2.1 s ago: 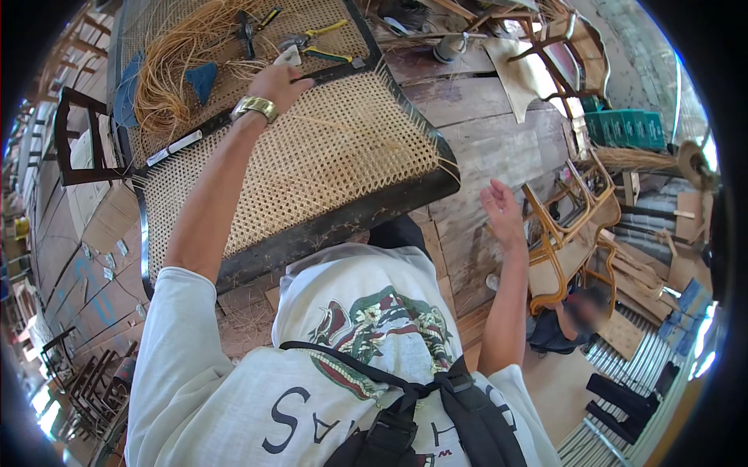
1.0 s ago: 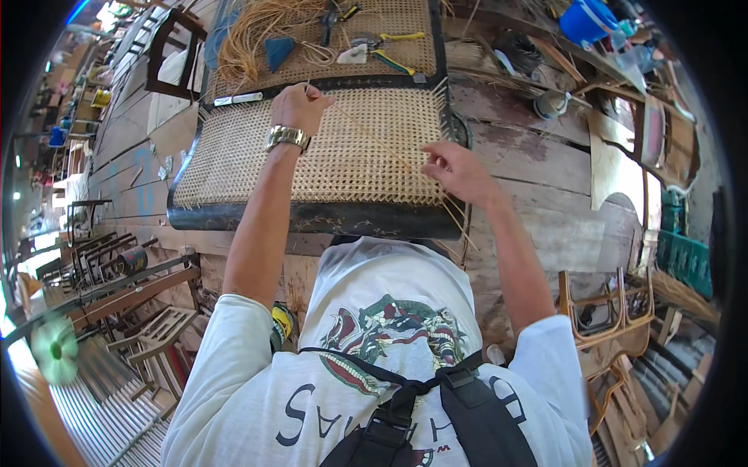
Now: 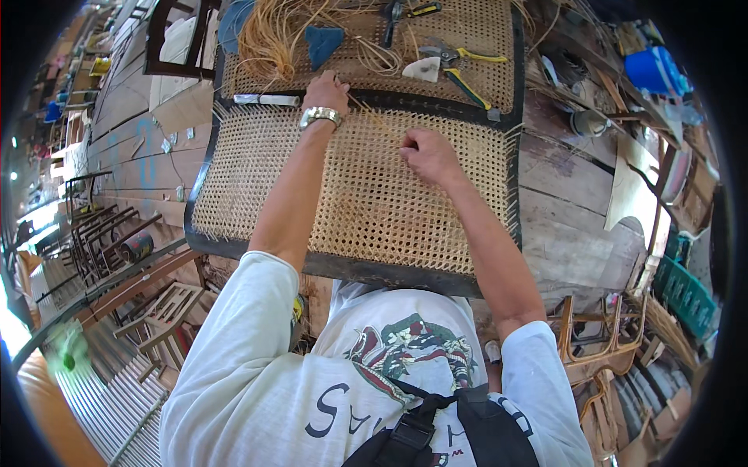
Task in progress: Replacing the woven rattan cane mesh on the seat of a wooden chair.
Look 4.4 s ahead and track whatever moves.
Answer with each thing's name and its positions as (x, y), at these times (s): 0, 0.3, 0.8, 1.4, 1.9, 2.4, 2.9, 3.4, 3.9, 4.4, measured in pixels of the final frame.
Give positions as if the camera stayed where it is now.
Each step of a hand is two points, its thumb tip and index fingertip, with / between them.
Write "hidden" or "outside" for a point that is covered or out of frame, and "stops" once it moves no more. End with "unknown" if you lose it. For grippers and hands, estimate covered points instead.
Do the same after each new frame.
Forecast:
yellow and green pruning shears: (457, 65) (457, 65) (457, 65) (457, 65) (457, 65) (457, 65) (457, 100) (334, 175) (356, 136) (464, 60)
flat metal weaving tool: (331, 91) (305, 105) (342, 160) (296, 142) (278, 160) (289, 158) (279, 157) (274, 157) hidden hidden
thin rattan strand: (376, 119) (361, 98) (342, 116) (326, 116) (332, 135) (313, 124) (298, 116) (294, 123) hidden hidden
left hand: (344, 87)/(333, 85) (320, 58)/(323, 69) (361, 124)/(367, 131) (299, 92)/(298, 95) (253, 113)/(260, 116) (293, 115)/(295, 117) (287, 114)/(289, 121) (285, 117)/(287, 125) (216, 145)/(223, 149) (193, 271)/(215, 274)
right hand: (403, 150)/(406, 149) (394, 156)/(396, 158) (380, 150)/(382, 154) (404, 166)/(405, 169) (412, 170)/(414, 166) (457, 92)/(478, 44) (463, 110)/(455, 98) (328, 180)/(329, 177) (352, 171)/(347, 123) (445, 111)/(456, 97)

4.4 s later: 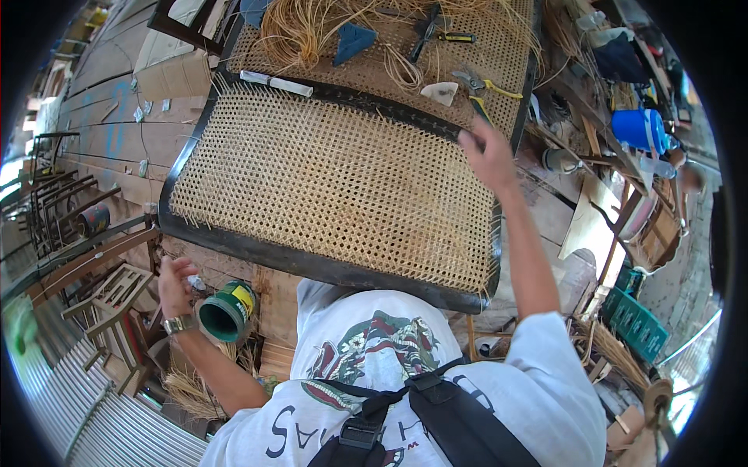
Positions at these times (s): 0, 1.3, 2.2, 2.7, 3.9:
flat metal weaving tool: hidden (383, 240) (429, 239) (451, 239) hidden
long rattan strand: hidden (485, 296) (486, 292) (471, 267) (461, 252)
left hand: (164, 252)/(188, 259) (396, 172)/(417, 201) (467, 304)/(463, 295) (449, 234)/(434, 229) (438, 247)/(432, 236)
right hand: (458, 139)/(467, 127) (512, 184)/(507, 182) (539, 272)/(539, 264) (471, 257)/(473, 259) (465, 251)/(468, 249)

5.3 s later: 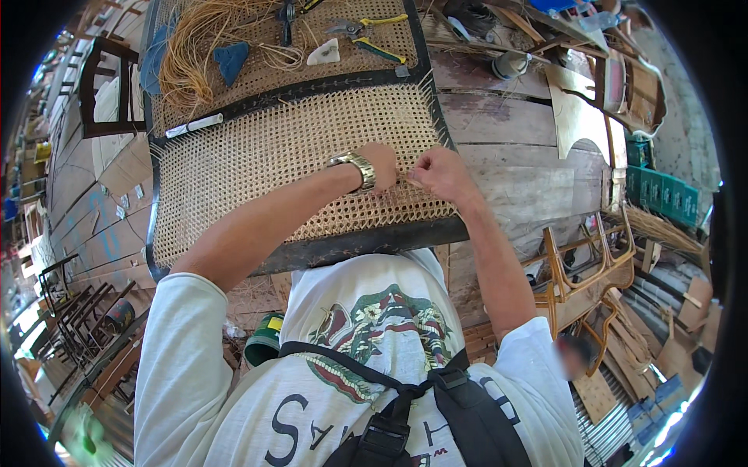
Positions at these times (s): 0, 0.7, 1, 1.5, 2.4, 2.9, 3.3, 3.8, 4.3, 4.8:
flat metal weaving tool: hidden hidden (384, 163) hidden hidden hidden hidden hidden (378, 145) (382, 148)
long rattan strand: (407, 176) (391, 138) (403, 169) (410, 176) (390, 139) (412, 175) (408, 179) (395, 163) (419, 188) (420, 185)
left hand: (391, 176)/(376, 176) (385, 133)/(348, 128) (380, 163)/(362, 168) (385, 168)/(380, 167) (388, 131)/(356, 133) (374, 161)/(365, 157) (378, 168)/(370, 166) (386, 159)/(359, 160) (372, 154)/(362, 150) (373, 157)/(365, 152)
right hand: (412, 175)/(421, 175) (399, 139)/(391, 141) (410, 164)/(419, 165) (414, 168)/(420, 170) (396, 141)/(393, 148) (407, 162)/(415, 165) (401, 165)/(409, 168) (404, 169)/(407, 167) (433, 182)/(449, 189) (440, 184)/(439, 179)

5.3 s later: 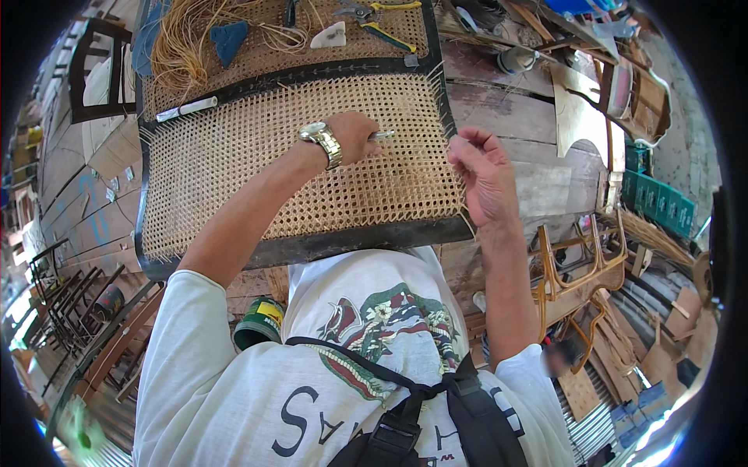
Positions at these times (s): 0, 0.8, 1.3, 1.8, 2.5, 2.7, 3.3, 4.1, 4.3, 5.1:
yellow and green pruning shears: (375, 19) (375, 19) (375, 19) (375, 19) (375, 19) (375, 19) (375, 19) (375, 19) (375, 19) (419, 0)
flat metal weaving tool: (381, 135) (379, 134) (301, 86) (384, 144) (321, 101) (319, 97) (440, 207) (426, 241) (375, 260) (393, 259)
long rattan strand: (459, 181) (429, 183) (367, 141) (413, 169) (385, 157) (399, 167) (473, 224) (467, 218) stops
left hand: (378, 148)/(363, 142) (385, 156)/(355, 146) (303, 109)/(283, 108) (379, 152)/(371, 145) (330, 117)/(304, 114) (323, 115)/(296, 104) (437, 230)/(436, 193) (437, 253)/(434, 234) (394, 260)/(385, 253) (415, 254)/(405, 249)
right hand: (457, 137)/(463, 135) (449, 194)/(468, 209) (420, 189)/(428, 191) (428, 184)/(432, 181) (433, 187)/(438, 179) (469, 196)/(484, 180) (483, 239)/(478, 240) (512, 255)/(516, 257) (493, 168)/(499, 158) (425, 14)/(431, 9)

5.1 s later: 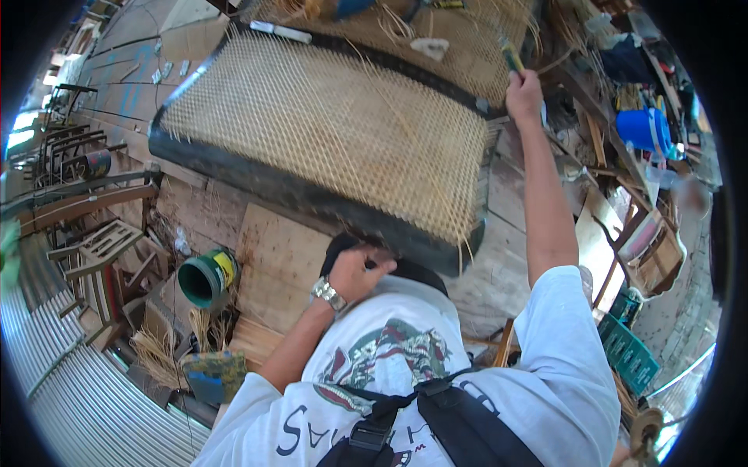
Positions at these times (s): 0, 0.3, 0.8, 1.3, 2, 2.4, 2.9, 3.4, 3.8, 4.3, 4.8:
yellow and green pruning shears: (512, 58) (588, 185) (507, 315) (493, 301) (463, 74) stops
flat metal weaving tool: (372, 262) (407, 268) (428, 284) (431, 281) (286, 273) (316, 189) (314, 147) (319, 109) (322, 84) (326, 58) hidden
long rattan strand: (460, 255) (455, 259) (457, 267) (460, 264) (342, 275) (355, 217) (414, 239) (405, 242) (377, 130) (415, 158) (438, 236)
left hand: (394, 266)/(387, 259) (436, 275)/(429, 271) (451, 287)/(447, 286) (452, 293)/(449, 294) (309, 259)/(309, 260) (337, 186)/(338, 196) (343, 141)/(348, 154) (356, 162)/(351, 160) (326, 33)/(320, 38) (366, 58)/(363, 60) (422, 214)/(409, 212)
right hand: (510, 73)/(516, 73) (608, 206)/(592, 180) (519, 325)/(493, 296) (501, 314)/(479, 293) (448, 87)/(469, 65) (383, 170)/(380, 153) (492, 310)/(496, 311) (437, 267)/(432, 269) (458, 271)/(458, 271) (468, 314)/(479, 318) (427, 258)/(425, 256)

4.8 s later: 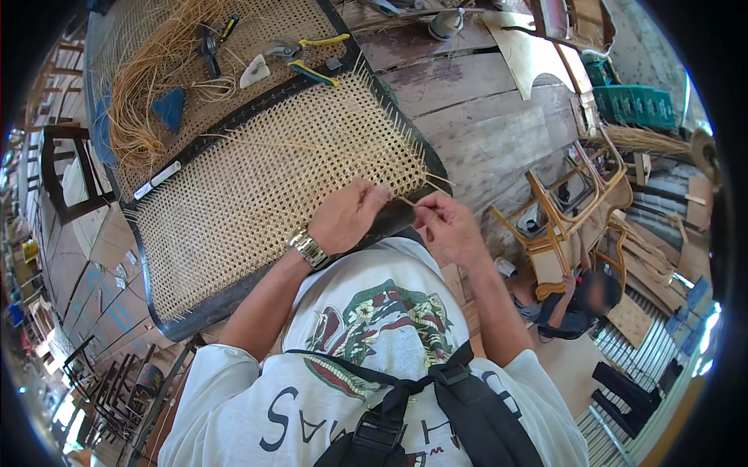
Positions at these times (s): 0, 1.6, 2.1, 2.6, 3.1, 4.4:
long rattan strand: (404, 200) (411, 184) (426, 183) (415, 186) (425, 182) (427, 185)
left hand: (380, 193)/(371, 199) (397, 188)/(387, 189) stops
right hand: (418, 213)/(415, 213) (427, 177)/(430, 179) (421, 172)/(427, 172) (428, 176)/(433, 177) (430, 173)/(431, 173) (422, 174)/(425, 172)

